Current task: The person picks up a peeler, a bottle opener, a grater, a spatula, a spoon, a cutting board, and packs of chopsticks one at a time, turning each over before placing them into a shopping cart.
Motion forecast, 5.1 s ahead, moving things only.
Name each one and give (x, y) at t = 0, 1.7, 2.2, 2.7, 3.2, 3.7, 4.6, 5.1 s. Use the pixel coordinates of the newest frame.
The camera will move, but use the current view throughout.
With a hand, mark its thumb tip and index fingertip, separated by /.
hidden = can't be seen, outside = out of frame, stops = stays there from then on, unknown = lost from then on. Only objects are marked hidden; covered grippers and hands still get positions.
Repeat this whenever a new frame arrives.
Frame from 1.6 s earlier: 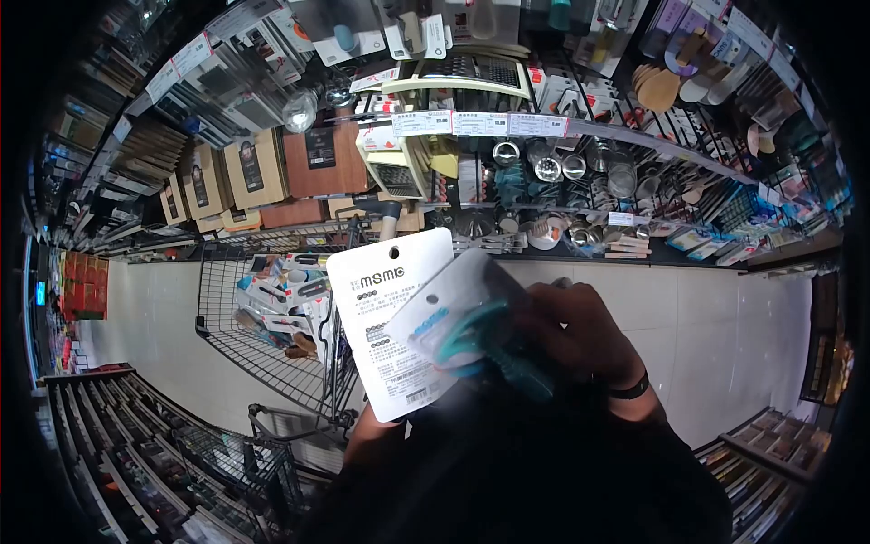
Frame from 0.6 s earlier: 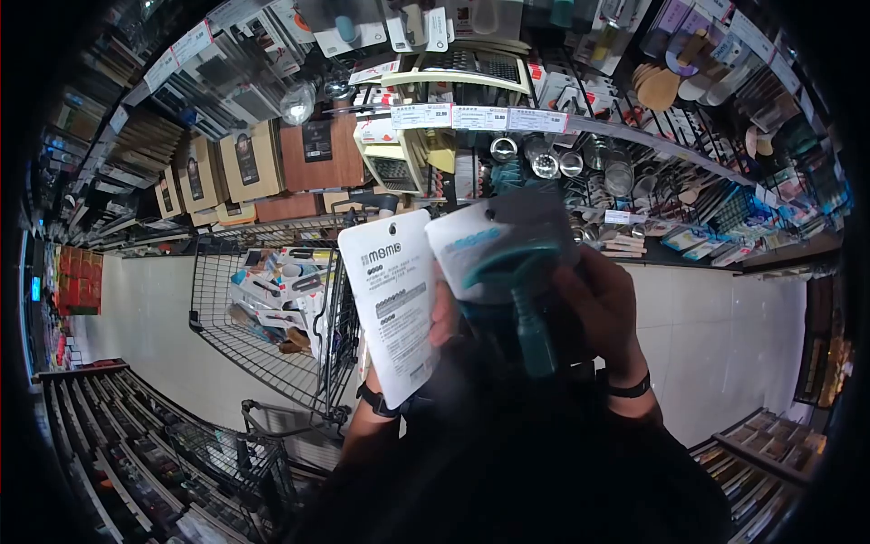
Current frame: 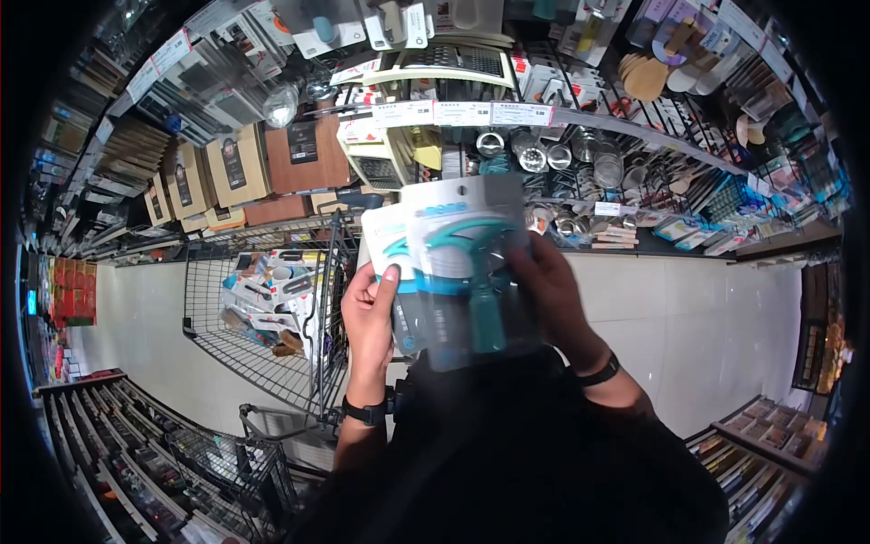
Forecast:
teal peeler in card pack: (398, 276) (264, 335) hidden hidden hidden hidden hidden hidden
teal peeler in card pack: (469, 269) (269, 332) hidden hidden hidden hidden hidden hidden
white peeler on white and red card: (468, 11) (468, 11) (468, 11) (468, 11) (468, 11) (468, 11) (482, 18) (481, 27)
wire shopping cart: (272, 317) (272, 317) (272, 317) (250, 317) (239, 335) (235, 343) (239, 333) (239, 337)
left hand: (392, 271)/(392, 260) (257, 345)/(258, 338) (291, 311)/(282, 297) (363, 345)/(373, 303) (351, 346)/(367, 307) (349, 367)/(356, 327) (348, 361)/(360, 320) (350, 361)/(362, 320)
right hand: (515, 251)/(498, 243) (554, 278)/(552, 264) (531, 278)/(525, 277) (556, 191)/(551, 181) (504, 63)/(513, 47) (485, 32)/(487, 29) (523, 39)/(513, 29) (531, 46)/(518, 40)

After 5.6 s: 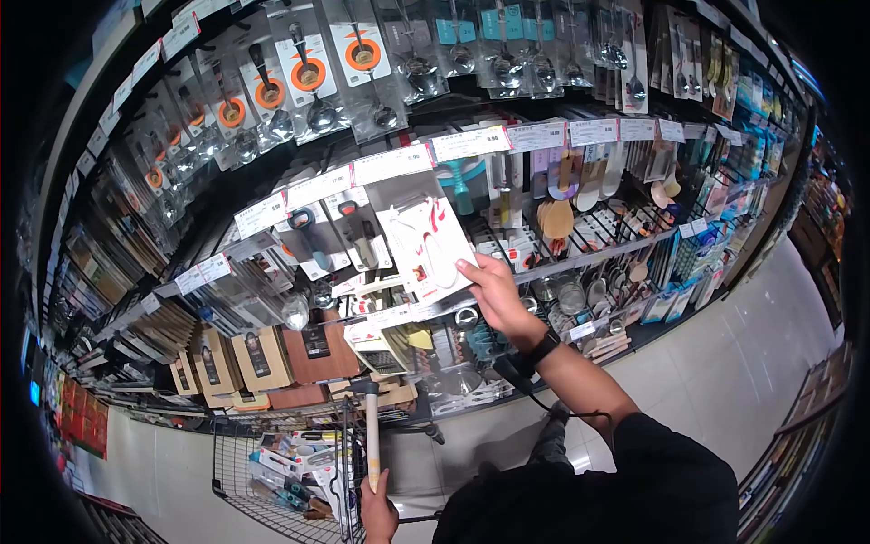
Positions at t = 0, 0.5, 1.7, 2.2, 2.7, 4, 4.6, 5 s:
white peeler on white and red card: (430, 248) (429, 283) (445, 342) (449, 348) (459, 347) (279, 471) (318, 487) (314, 491)
white peeler on white and red card: (415, 253) (412, 289) (378, 382) (376, 380) (355, 430) (273, 469) (312, 483) hidden
wire shopping cart: (292, 483) (294, 481) (298, 479) (298, 479) (298, 479) (298, 479) (298, 479) (292, 458)
left hand: (382, 502)/(387, 469) (396, 495)/(384, 468) (395, 421)/(396, 406) (398, 419)/(398, 403) (351, 424)/(378, 402) (261, 470)/(278, 464) (298, 481)/(300, 482) (398, 469)/(365, 442)
right hand: (461, 262)/(449, 257) (486, 319)/(472, 319) (495, 386)/(492, 395) (496, 389)/(494, 395) (508, 381)/(497, 371) (512, 404)/(517, 413) (517, 401)/(520, 408) (490, 343)/(492, 346)

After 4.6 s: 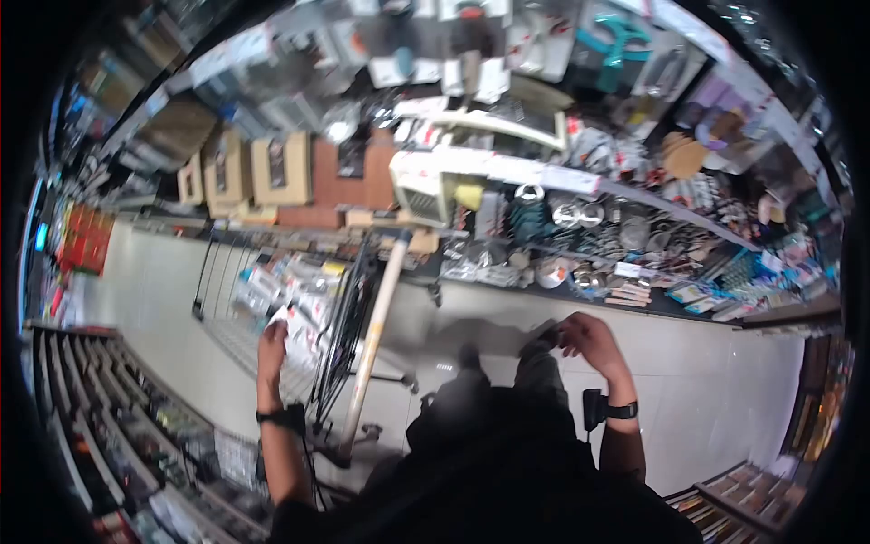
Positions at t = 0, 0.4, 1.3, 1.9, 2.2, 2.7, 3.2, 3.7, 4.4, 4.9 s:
bottle opener on white card: (472, 48) (472, 48) (462, 53) (510, 49) (518, 52) (535, 205) (586, 234) (612, 243) (600, 223) (585, 221)
bottle opener on white card: hidden hidden hidden hidden (509, 67) (520, 212) (524, 243) (496, 265) (494, 270) (482, 267)
left hand: (283, 326)/(285, 325) (403, 346)/(377, 302) (412, 326)/(383, 295) (411, 326)/(379, 299) (410, 323)/(379, 296) (414, 320)/(388, 292) (550, 259)/(554, 255) (482, 240)/(522, 234) (472, 250)/(516, 236) (464, 257)/(496, 238)
right hand: (565, 324)/(563, 331) (582, 251)/(578, 254) (464, 76)/(468, 83) (486, 81)/(483, 59) (494, 90)/(491, 71) (536, 255)/(515, 207) (577, 286)/(579, 238) (613, 252)/(574, 251) (606, 241)/(581, 236) (593, 235)/(568, 231)

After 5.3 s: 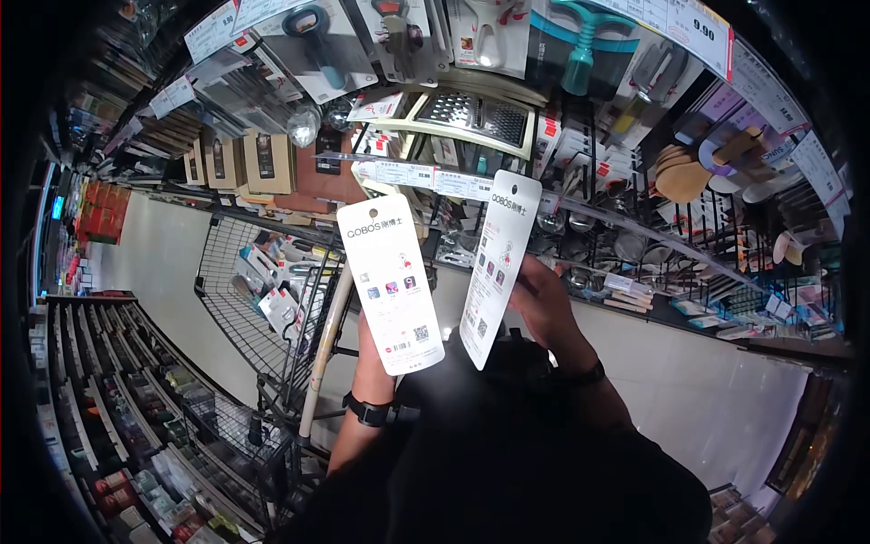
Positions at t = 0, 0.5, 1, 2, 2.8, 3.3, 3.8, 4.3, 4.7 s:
bottle opener on white card: (499, 269) (501, 262) (493, 268) (439, 320) (460, 314) (360, 303) (227, 289) (250, 282) (245, 260)
bottle opener on white card: (391, 284) (374, 277) (371, 283) (428, 323) (455, 320) (357, 312) (226, 294) (249, 285) (243, 263)
left hand: (379, 287)/(406, 269) (355, 283)/(379, 266) (354, 291)/(377, 271) (420, 300)/(445, 290) (444, 307)/(447, 290) (347, 304)/(349, 288) (223, 286)/(222, 282) (249, 279)/(254, 281) (237, 256)/(239, 257)
right hand: (504, 284)/(491, 263) (507, 273)/(493, 251) (502, 284)/(486, 259) (446, 339)/(450, 322) (469, 311)/(484, 298) (451, 308)/(453, 295) (428, 301)/(433, 289) (401, 330)/(410, 324) (408, 340)/(418, 334)

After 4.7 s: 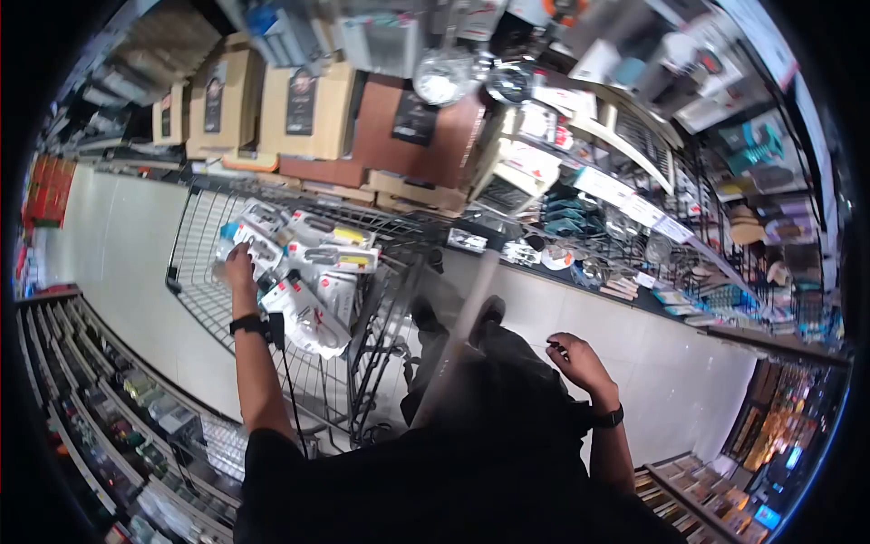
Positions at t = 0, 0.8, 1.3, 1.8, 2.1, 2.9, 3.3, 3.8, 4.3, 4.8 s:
cream-framed flat metal grater: (513, 184) (513, 184) (513, 184) (513, 184) (513, 184) (513, 184) (516, 175) (520, 165) (502, 221) (515, 279)
cream-framed flat metal grater: hidden hidden hidden hidden hidden hidden hidden hidden (534, 233) (557, 293)
wire shopping cart: (296, 296) (306, 303) (278, 299) (240, 287) (227, 281) stops
left hand: (246, 243)/(246, 244) (487, 340)/(469, 296) (435, 345)/(420, 303) (376, 340)/(347, 311) (357, 331)/(321, 305) (455, 280)/(415, 245) (559, 186)/(514, 142) (571, 182)/(524, 140) (551, 226)/(490, 190) (567, 286)/(524, 260)
right hand: (550, 350)/(551, 342) (685, 232)/(679, 223) (677, 185)/(693, 162) (666, 164)/(678, 140) (649, 177)/(667, 142) (679, 197)/(685, 177) (653, 316)/(654, 303) (652, 344)/(653, 334) (621, 323)/(628, 299) (583, 321)/(585, 293)

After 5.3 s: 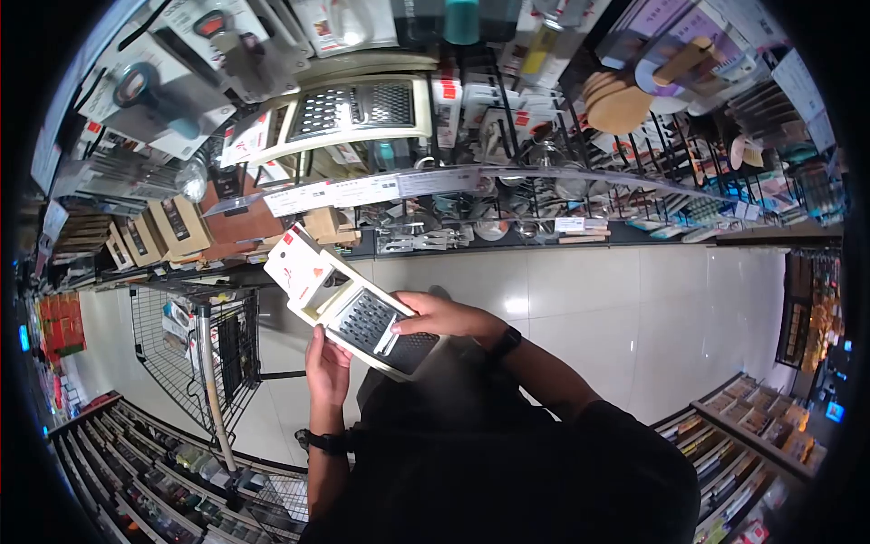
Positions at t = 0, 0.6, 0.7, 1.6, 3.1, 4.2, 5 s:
cream-framed flat metal grater: (359, 310) (400, 283) (396, 283) (369, 306) (222, 379) (140, 344) (152, 344)
cream-framed flat metal grater: (352, 318) (326, 315) (327, 316) (360, 321) (214, 390) (139, 348) (150, 347)
left hand: (317, 330)/(333, 317) (316, 318)/(317, 308) (311, 317)/(318, 308) (331, 310)/(343, 300) (196, 367)/(195, 355) (138, 366)/(138, 368) (185, 351)/(186, 339)
right hand: (396, 330)/(381, 316) (423, 294)/(408, 282) (422, 293)/(406, 280) (404, 321)/(391, 304) (306, 384)/(302, 359) (286, 357)/(287, 343) (305, 332)/(309, 323)

